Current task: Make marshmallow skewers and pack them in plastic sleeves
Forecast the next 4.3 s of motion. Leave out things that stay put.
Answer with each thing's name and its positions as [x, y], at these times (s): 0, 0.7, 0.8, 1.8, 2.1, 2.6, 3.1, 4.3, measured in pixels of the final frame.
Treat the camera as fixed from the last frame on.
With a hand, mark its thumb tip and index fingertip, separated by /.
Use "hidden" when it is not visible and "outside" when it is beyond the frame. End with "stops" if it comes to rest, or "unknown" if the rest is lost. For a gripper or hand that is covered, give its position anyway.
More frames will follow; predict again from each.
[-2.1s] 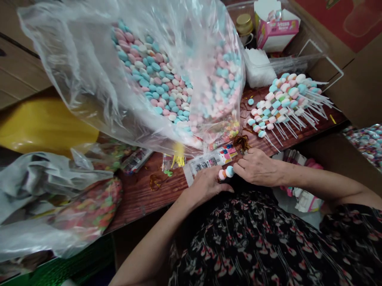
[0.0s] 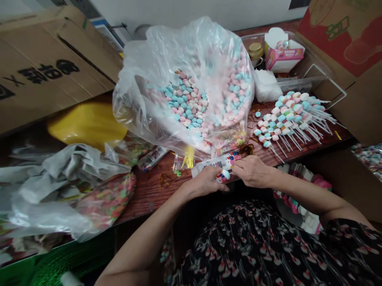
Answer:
pastel marshmallow skewer: [226, 174] [222, 170] [221, 170] [219, 179] [221, 180] [220, 187] [221, 183] [219, 180]
printed clear plastic sleeve: [221, 178] [217, 172] [216, 172] [216, 184] [217, 184] [217, 193] [217, 185] [218, 181]
left hand: [228, 190]/[224, 184] [214, 178]/[216, 174] [216, 176]/[216, 175] [226, 197]/[218, 192] [224, 201]/[217, 191] [219, 220]/[211, 205] [229, 198]/[221, 191] [232, 189]/[228, 183]
right hand: [239, 172]/[237, 174] [233, 167]/[235, 167] [234, 171]/[234, 171] [232, 168]/[231, 172] [236, 171]/[234, 173] [234, 171]/[232, 175] [236, 180]/[235, 179] [227, 180]/[228, 178]

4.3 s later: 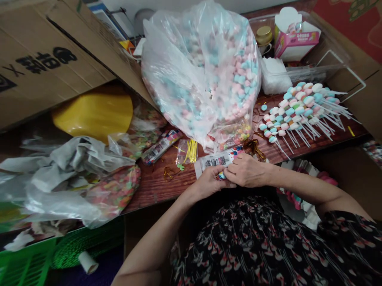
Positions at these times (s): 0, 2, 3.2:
pastel marshmallow skewer: [221, 176] [223, 177] [237, 178]
printed clear plastic sleeve: [220, 176] [223, 180] [237, 178]
left hand: [235, 185]/[231, 179] [222, 168]/[225, 165] [241, 182]/[240, 185]
right hand: [230, 176]/[231, 174] [225, 164]/[223, 168] [261, 161]/[260, 156]

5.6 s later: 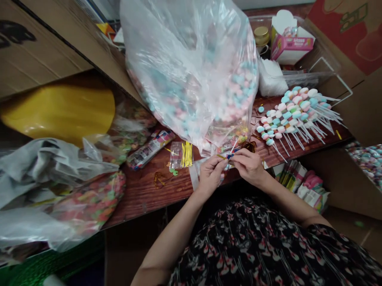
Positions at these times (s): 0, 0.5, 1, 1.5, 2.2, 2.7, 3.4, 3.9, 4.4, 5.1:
pastel marshmallow skewer: [223, 169] [228, 200] [222, 177] [222, 176] [224, 177] [227, 184] [229, 185] [231, 181] [228, 188] [230, 192]
printed clear plastic sleeve: [222, 172] [225, 202] [221, 182] [222, 181] [223, 181] [226, 187] [228, 188] [231, 183] [228, 192] [229, 195]
gold twist tie: [228, 159] [240, 177] [226, 162] [225, 162] [228, 163] [231, 168] [233, 170] [237, 176] [231, 170] [234, 170]
left hand: [227, 161]/[227, 166] [239, 193]/[238, 196] [226, 164]/[227, 166] [224, 165]/[224, 166] [228, 165]/[228, 168] [232, 170]/[231, 177] [233, 171]/[233, 178] [233, 176]/[235, 181] [232, 175]/[231, 178] [233, 177]/[232, 183]
right hand: [234, 161]/[230, 163] [244, 171]/[242, 176] [232, 168]/[222, 167] [230, 169]/[222, 166] [236, 170]/[228, 168] [238, 174]/[235, 182] [239, 177]/[237, 184] [240, 177]/[240, 179] [236, 173]/[225, 172] [238, 179]/[225, 176]

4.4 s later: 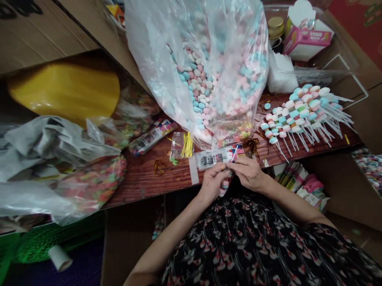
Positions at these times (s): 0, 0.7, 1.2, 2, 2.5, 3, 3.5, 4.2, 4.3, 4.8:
pastel marshmallow skewer: [225, 182] [227, 185] [229, 177] [217, 199] [229, 149] [189, 186] hidden hidden hidden hidden
printed clear plastic sleeve: [224, 185] [225, 189] [229, 178] [214, 199] [229, 149] [189, 187] hidden hidden hidden hidden
gold twist tie: [230, 164] [233, 165] [231, 170] hidden hidden [184, 180] hidden hidden hidden hidden
printed clear plastic sleeve: [219, 156] [219, 156] [219, 156] [219, 156] [219, 156] [219, 156] [219, 156] [219, 156] [219, 156] [226, 149]
left hand: [230, 169]/[229, 172] [231, 171]/[229, 177] [235, 174]/[231, 182] [234, 204]/[227, 203] [232, 173]/[234, 173] [195, 195]/[195, 186] unknown
right hand: [235, 167]/[224, 165] [236, 174]/[223, 169] [233, 176]/[236, 178] [236, 200]/[238, 199] [233, 150]/[232, 153] [190, 184]/[191, 183] [254, 161]/[254, 162] [277, 144]/[276, 146] [278, 144]/[277, 145] [283, 153]/[280, 150]

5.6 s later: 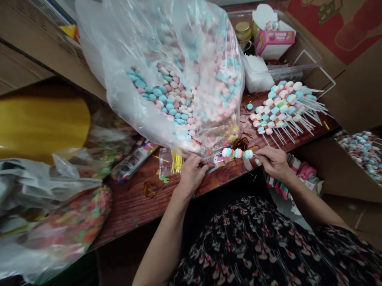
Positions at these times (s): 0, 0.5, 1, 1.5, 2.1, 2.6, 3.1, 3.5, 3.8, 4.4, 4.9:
pastel marshmallow skewer: [239, 153] [239, 158] [238, 160] [223, 160] [220, 158] [221, 161] [221, 165] [220, 166] [213, 170] [212, 187] [218, 200]
printed clear plastic sleeve: [212, 161] [210, 162] [214, 161] [213, 162] [215, 161] [223, 164] [237, 171] [238, 176] [224, 181] [232, 193] [238, 199]
left hand: [212, 164]/[205, 167] [212, 164]/[205, 167] [212, 164]/[205, 167] [209, 165]/[206, 168] [214, 164]/[213, 152] [231, 171]/[228, 168] [226, 164]/[229, 160] [221, 172]/[220, 158] [214, 164]/[216, 170] [220, 176]/[220, 182] [225, 201]/[222, 208]
right hand: [258, 156]/[254, 157] [256, 161]/[252, 162] [257, 161]/[252, 162] [241, 160]/[236, 160] [238, 156]/[233, 157] [230, 168]/[226, 170] [225, 167]/[216, 166] [227, 159]/[223, 164] [222, 161]/[216, 155] [220, 169]/[217, 171] [223, 195]/[224, 194]

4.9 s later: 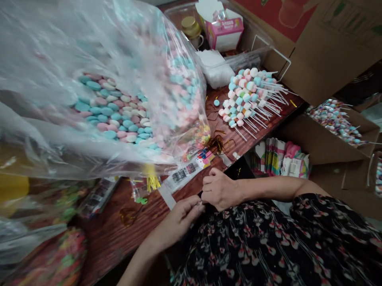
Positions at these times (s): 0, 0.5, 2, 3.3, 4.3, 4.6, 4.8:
pastel marshmallow skewer: [201, 207] [196, 186] [193, 191] [186, 200] [163, 251] hidden hidden
printed clear plastic sleeve: [201, 207] [196, 186] [192, 195] [182, 200] [161, 253] hidden hidden
gold twist tie: hidden hidden [196, 177] [200, 208] [159, 253] hidden hidden
left hand: [205, 207]/[205, 214] [199, 186]/[201, 189] [192, 178]/[196, 183] [187, 212]/[194, 202] [151, 263]/[158, 250] unknown
right hand: [205, 201]/[208, 199] [222, 169]/[226, 168] [198, 181]/[202, 182] [201, 202]/[204, 201] [168, 247]/[169, 244] [196, 184]/[196, 185] [219, 153]/[218, 155]

